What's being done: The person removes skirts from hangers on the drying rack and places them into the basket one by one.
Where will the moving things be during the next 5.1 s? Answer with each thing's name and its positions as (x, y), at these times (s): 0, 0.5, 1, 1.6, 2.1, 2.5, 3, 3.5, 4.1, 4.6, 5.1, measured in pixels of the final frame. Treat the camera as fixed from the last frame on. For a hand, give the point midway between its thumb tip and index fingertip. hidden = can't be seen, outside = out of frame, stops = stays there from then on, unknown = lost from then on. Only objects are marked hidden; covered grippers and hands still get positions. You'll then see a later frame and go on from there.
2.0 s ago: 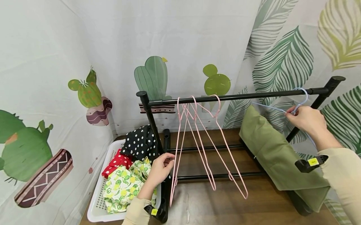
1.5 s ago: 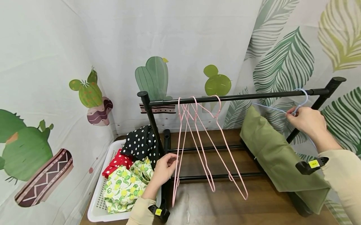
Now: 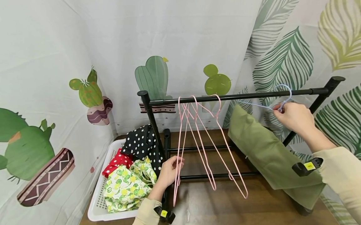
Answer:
olive green skirt: (271, 157) (266, 157) (262, 155) (257, 156) (254, 157) (250, 158) (245, 159) (239, 159) (235, 161) (232, 162) (227, 163)
light blue hanger: (278, 118) (270, 119) (266, 119) (261, 120) (257, 122) (251, 124) (247, 125) (241, 125) (236, 125) (233, 126) (228, 127)
left hand: (185, 163) (187, 166) (188, 167) (188, 168) (190, 168) (194, 168) (197, 165) (197, 162) (200, 160) (204, 160) (206, 162)
right hand: (277, 111) (270, 111) (265, 111) (260, 114) (256, 116) (251, 118) (246, 119) (241, 120) (236, 120) (232, 120) (227, 122)

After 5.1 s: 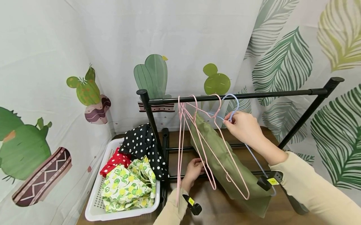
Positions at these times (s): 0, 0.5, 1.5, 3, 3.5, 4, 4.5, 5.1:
olive green skirt: (227, 162) (225, 164) (224, 164) (211, 163) (210, 162) (208, 162) (205, 160) (204, 159)
left hand: (205, 162) (206, 162) (202, 163) (180, 161) (180, 161) (177, 161) (170, 163) (163, 164)

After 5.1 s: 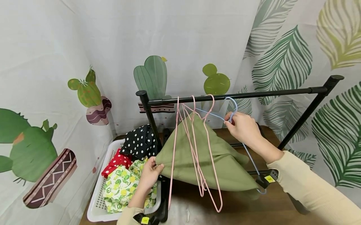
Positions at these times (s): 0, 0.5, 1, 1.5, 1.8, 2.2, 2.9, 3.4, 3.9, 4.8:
olive green skirt: (204, 159) (202, 158) (203, 158) (204, 158) (204, 158) (205, 158) (201, 157) (198, 154) (195, 153) (191, 152)
left hand: (164, 164) (156, 163) (158, 162) (163, 164) (164, 167) (162, 166) (154, 163) (146, 162) (137, 163) (126, 157)

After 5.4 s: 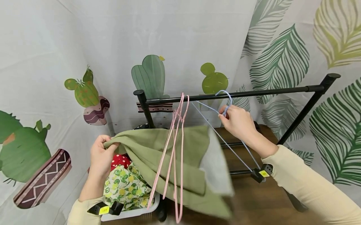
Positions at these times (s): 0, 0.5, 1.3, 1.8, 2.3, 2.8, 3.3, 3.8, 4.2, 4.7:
olive green skirt: (172, 162) (152, 163) (137, 152) (119, 144) (106, 146) (121, 158) (123, 170) (126, 174) stops
light blue hanger: (224, 125) (221, 125) (218, 125) (218, 125) (217, 126) (216, 127) (217, 127) stops
left hand: (115, 143) (107, 134) (77, 114) (51, 107) (39, 107) (78, 119) (102, 135) (121, 151) (126, 160) (132, 167)

